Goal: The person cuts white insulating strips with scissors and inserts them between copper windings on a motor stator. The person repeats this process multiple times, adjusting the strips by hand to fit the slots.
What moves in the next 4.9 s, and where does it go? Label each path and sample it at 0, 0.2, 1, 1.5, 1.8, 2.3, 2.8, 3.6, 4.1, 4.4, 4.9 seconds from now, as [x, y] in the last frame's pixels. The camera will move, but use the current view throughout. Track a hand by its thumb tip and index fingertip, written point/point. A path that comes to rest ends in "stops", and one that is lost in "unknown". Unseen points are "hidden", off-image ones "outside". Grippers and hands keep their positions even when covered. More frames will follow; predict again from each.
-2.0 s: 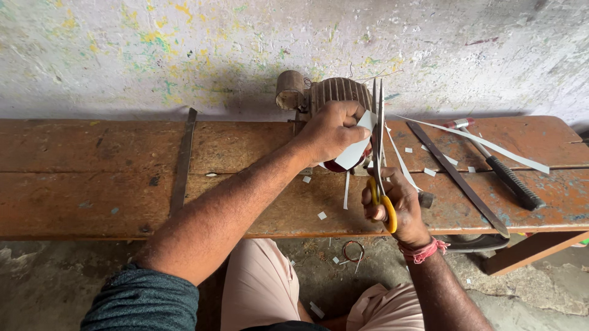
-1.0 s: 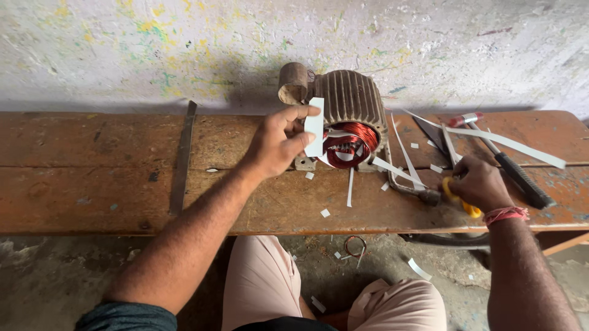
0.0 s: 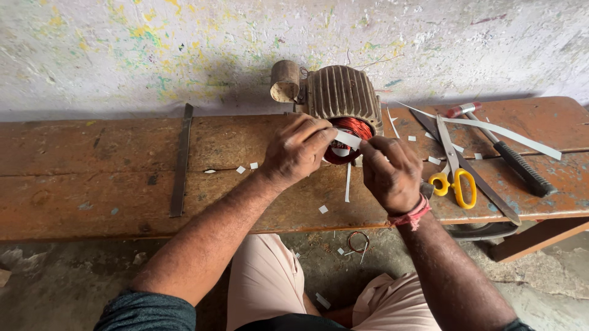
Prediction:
short white insulating strip: [346, 139] [345, 138] [349, 133] [360, 140] [360, 140] [348, 133] [341, 127] stops
left hand: [330, 139]/[333, 132] [328, 143]/[332, 133] [336, 134]/[337, 133] [359, 143]/[353, 137] [357, 139]/[351, 136] [356, 137]/[350, 98] [338, 140]/[314, 98] [346, 99]/[353, 87] [340, 101]/[345, 92] [338, 104]/[343, 95] [338, 110]/[345, 95]
right hand: [364, 146]/[361, 142] [368, 148]/[356, 139] [363, 144]/[357, 134] [371, 158]/[378, 152] [363, 146]/[370, 146] [357, 141]/[388, 117] [377, 146]/[403, 117] [358, 128]/[367, 130] [360, 123]/[361, 121] [363, 136]/[366, 133] [373, 117]/[368, 134]

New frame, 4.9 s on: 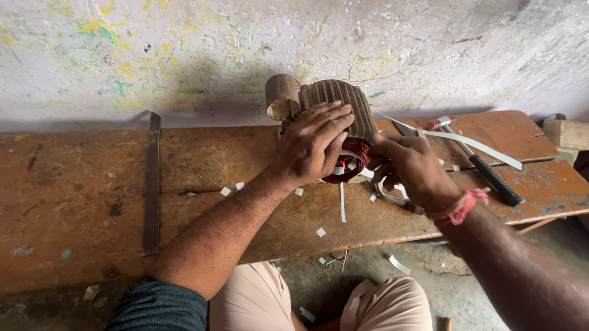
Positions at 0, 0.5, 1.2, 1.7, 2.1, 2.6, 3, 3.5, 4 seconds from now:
left hand: [344, 133]/[351, 117] [356, 151]/[349, 141] [338, 144]/[345, 138] [332, 143]/[343, 136] [332, 143]/[339, 139] [341, 151]/[349, 142] [349, 154]/[357, 140] [348, 154]/[356, 140] [334, 144]/[346, 134]
right hand: [379, 140]/[370, 156] [367, 153]/[365, 148] [369, 143]/[364, 150] [358, 140]/[361, 149] [365, 144]/[363, 154] [371, 147]/[368, 152] [388, 160]/[381, 144] [376, 175]/[373, 140] [383, 156]/[390, 132]

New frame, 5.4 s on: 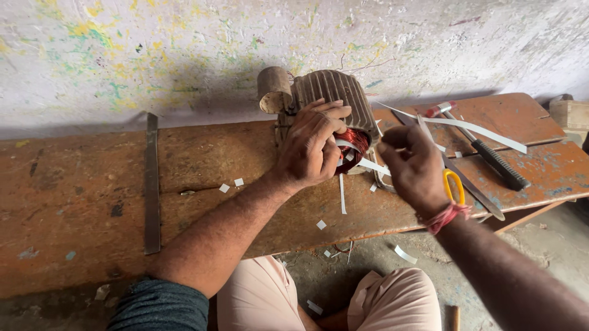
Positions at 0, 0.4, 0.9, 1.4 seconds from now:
right hand: [377, 144]/[383, 136] [358, 143]/[365, 132] [361, 141]/[350, 131] [358, 131]/[367, 144]

